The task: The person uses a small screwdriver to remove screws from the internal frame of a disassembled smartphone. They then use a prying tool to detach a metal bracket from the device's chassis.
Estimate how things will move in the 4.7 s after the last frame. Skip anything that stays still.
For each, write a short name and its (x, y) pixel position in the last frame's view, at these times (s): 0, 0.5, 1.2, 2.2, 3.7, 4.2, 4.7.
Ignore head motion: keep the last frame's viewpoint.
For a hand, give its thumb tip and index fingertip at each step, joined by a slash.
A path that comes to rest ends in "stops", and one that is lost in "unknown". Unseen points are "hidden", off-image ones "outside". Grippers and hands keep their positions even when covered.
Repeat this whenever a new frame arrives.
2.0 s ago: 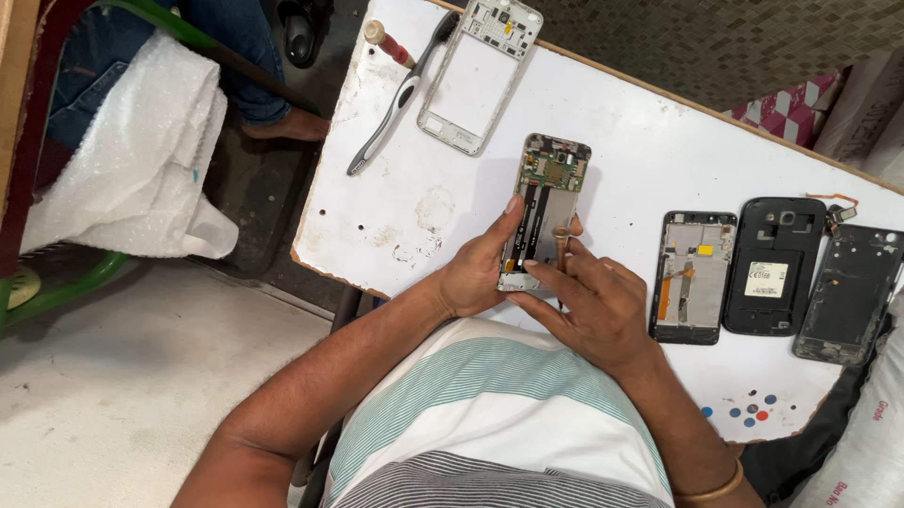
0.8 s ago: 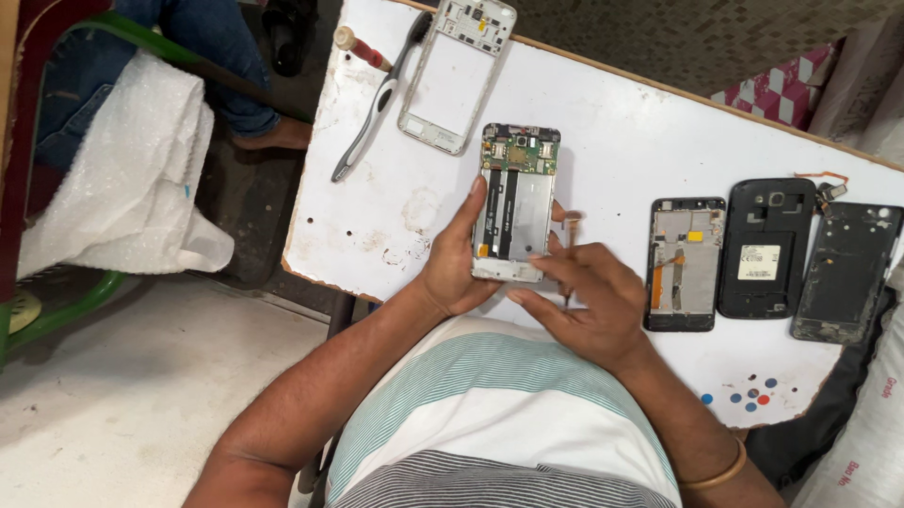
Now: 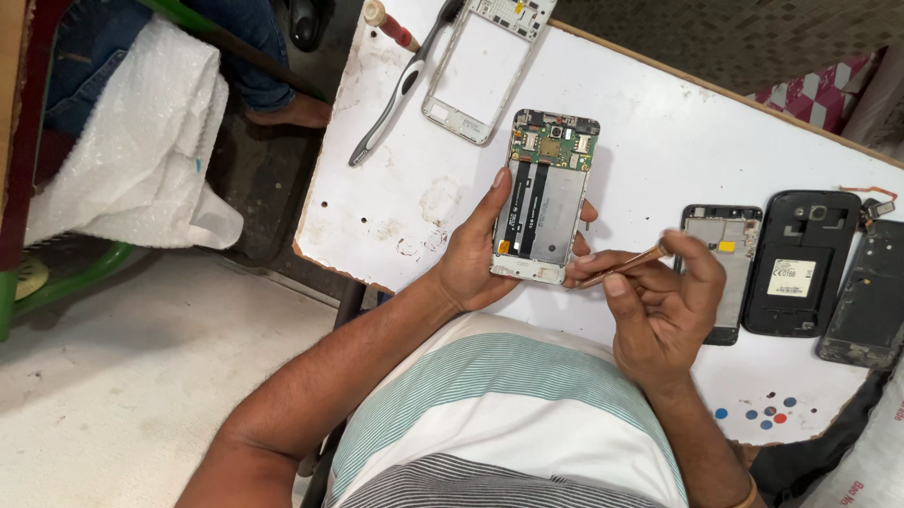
opened smartphone with green circuit board: (545, 196) (546, 200) (547, 200) (586, 183) (575, 175) stops
small copper screwdriver: (624, 265) (617, 278) (585, 287) (610, 250) (600, 233) (590, 238) (585, 241)
left hand: (498, 169)/(579, 178) (505, 170)/(581, 199) (509, 184)/(578, 195) (533, 232)/(552, 172) (529, 254)/(539, 227) stops
right hand: (615, 277)/(665, 232) (616, 278)/(666, 262) (553, 287)/(617, 262) (591, 257)/(641, 230) (579, 243)/(633, 211) (570, 247)/(619, 221) (570, 250)/(614, 224)

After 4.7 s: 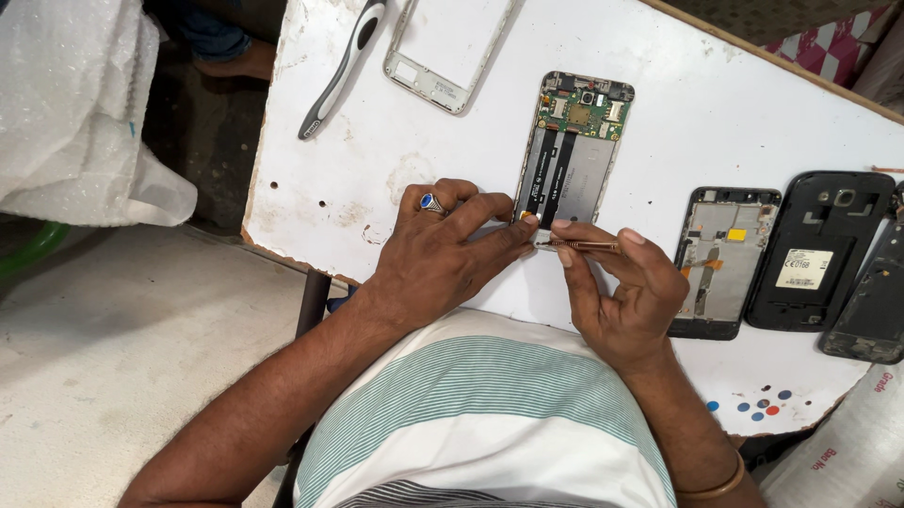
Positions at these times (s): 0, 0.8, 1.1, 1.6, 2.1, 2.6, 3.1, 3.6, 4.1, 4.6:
small copper screwdriver: (585, 244) (570, 251) (571, 249) (573, 239) (567, 242) (562, 246) (566, 243) (567, 251) (574, 241) (571, 240)
right hand: (566, 251)/(622, 230) (554, 259)/(596, 243) (557, 255)/(602, 243) (556, 247)/(606, 227) (548, 247)/(597, 229) (542, 249)/(586, 232) (548, 251)/(596, 228) (551, 257)/(600, 237) (552, 249)/(610, 216) (555, 248)/(608, 218)

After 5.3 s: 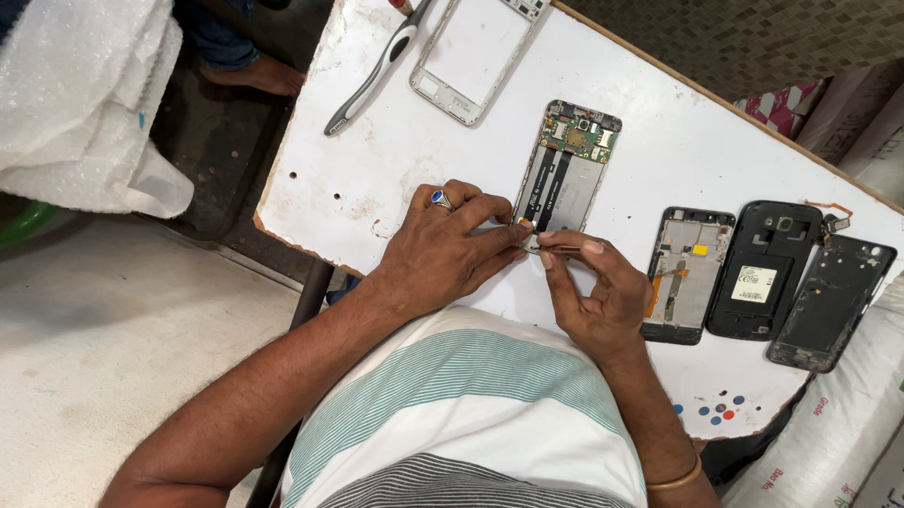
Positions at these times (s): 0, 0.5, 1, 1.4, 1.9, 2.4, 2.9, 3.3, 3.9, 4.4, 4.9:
small copper screwdriver: (562, 250) (573, 241) (570, 243) (570, 242) (572, 240) (567, 245) (563, 247) (558, 247) (562, 245) (558, 246) (581, 234)
right hand: (545, 257)/(585, 237) (556, 251)/(609, 227) (554, 253)/(602, 228) (555, 252)/(605, 225) (555, 251)/(606, 224) (550, 252)/(596, 228) (549, 256)/(588, 231) (547, 256)/(585, 235) (550, 256)/(587, 230) (542, 256)/(580, 227) (558, 247)/(617, 209)

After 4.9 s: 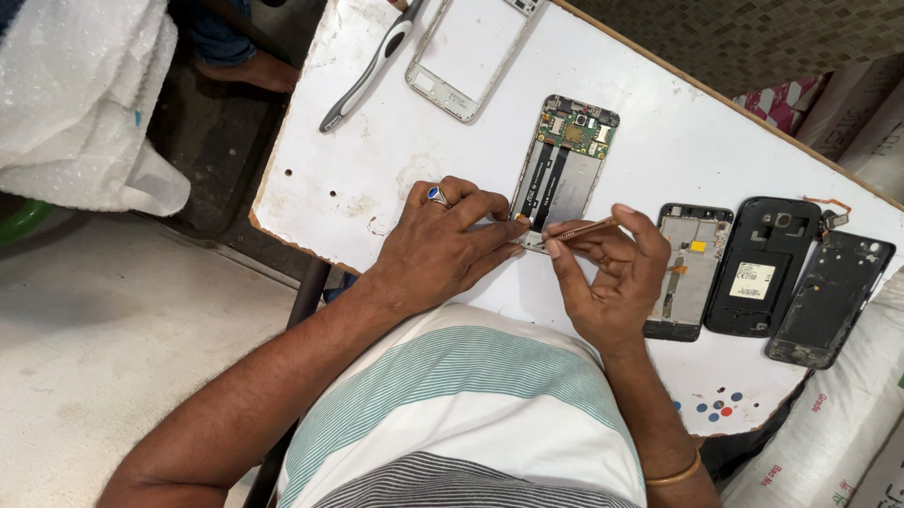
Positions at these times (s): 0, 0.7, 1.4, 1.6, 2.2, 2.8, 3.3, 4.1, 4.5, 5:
opened smartphone with green circuit board: (561, 176) (543, 173) stops
small copper screwdriver: (579, 231) (584, 227) (575, 230) (559, 241) stops
right hand: (556, 244)/(614, 205) (557, 237)/(623, 198) (546, 222)/(614, 174) (539, 244)/(583, 218) (541, 251)/(581, 226) (541, 251)/(579, 230) (538, 249)/(572, 229) (544, 247)/(584, 230) (539, 244)/(588, 226) (536, 244)/(580, 225)

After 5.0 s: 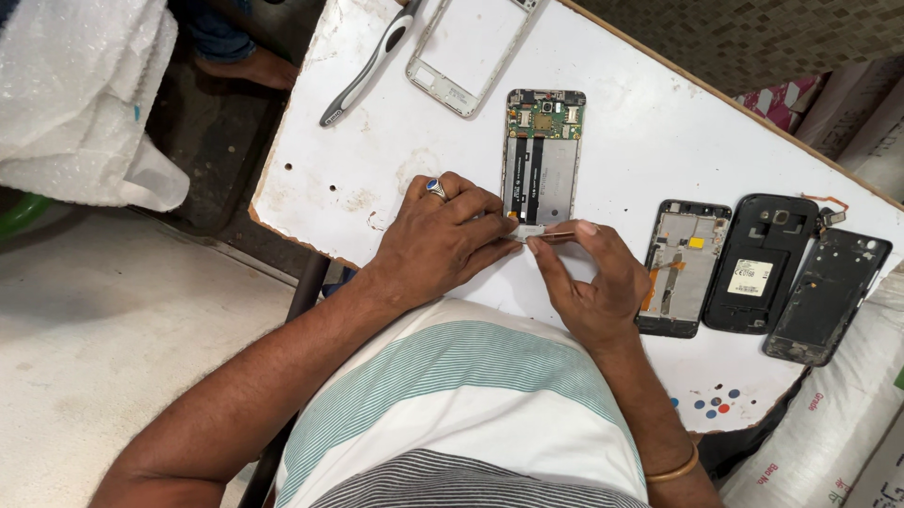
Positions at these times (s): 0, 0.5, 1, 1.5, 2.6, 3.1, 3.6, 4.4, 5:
opened smartphone with green circuit board: (542, 168) (543, 169) (541, 169) (543, 168) (541, 168) (546, 197) (571, 415) (551, 322) (549, 201)
small copper screwdriver: (554, 236) (553, 235) (555, 233) (553, 233) (551, 230) (557, 259) (575, 464) (555, 362) (596, 233)
left hand: (513, 255)/(506, 229) (513, 257)/(506, 232) (512, 256)/(505, 231) (511, 257)/(506, 230) (511, 257)/(504, 231) (513, 279)/(505, 258) (550, 483)/(541, 467) (527, 380)/(522, 362) (516, 271)/(518, 242)
right hand: (537, 240)/(582, 221) (536, 241)/(577, 223) (537, 237)/(583, 214) (531, 246)/(580, 216) (535, 238)/(578, 216) (538, 268)/(581, 254) (566, 471)/(590, 447) (550, 372)/(576, 348) (569, 249)/(632, 213)

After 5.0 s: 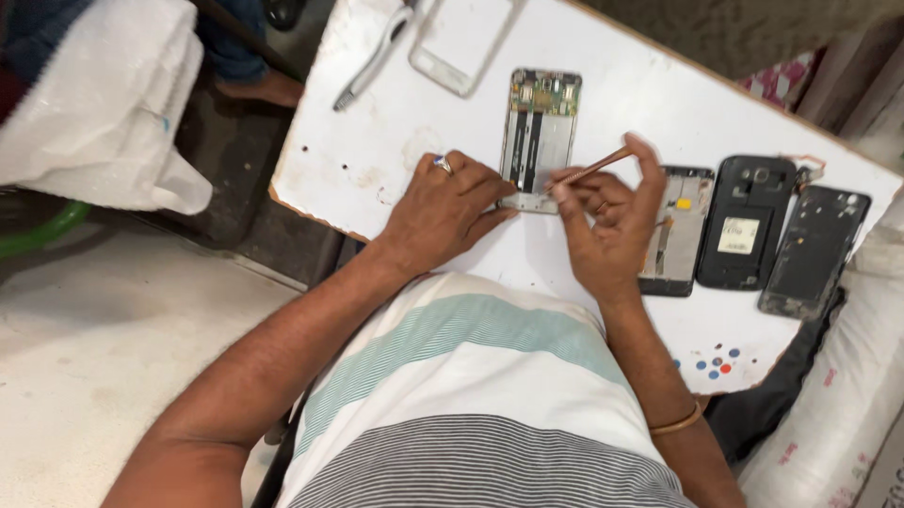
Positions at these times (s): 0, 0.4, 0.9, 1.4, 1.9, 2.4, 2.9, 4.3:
opened smartphone with green circuit board: (540, 143) (552, 114) (552, 106) stops
small copper screwdriver: (589, 169) (600, 147) (583, 153) (583, 154) (582, 151) (568, 163) (563, 165) (559, 171)
left hand: (511, 218)/(512, 189) (521, 202)/(521, 173) (524, 201)/(523, 170) (523, 191)/(524, 171) (522, 186)/(521, 177) stops
right hand: (563, 190)/(624, 143) (574, 166)/(642, 119) (559, 173)/(620, 123) (557, 172)/(618, 125) (557, 169)/(620, 123) (550, 174)/(596, 135) (544, 176)/(590, 144) (545, 182)/(587, 146)

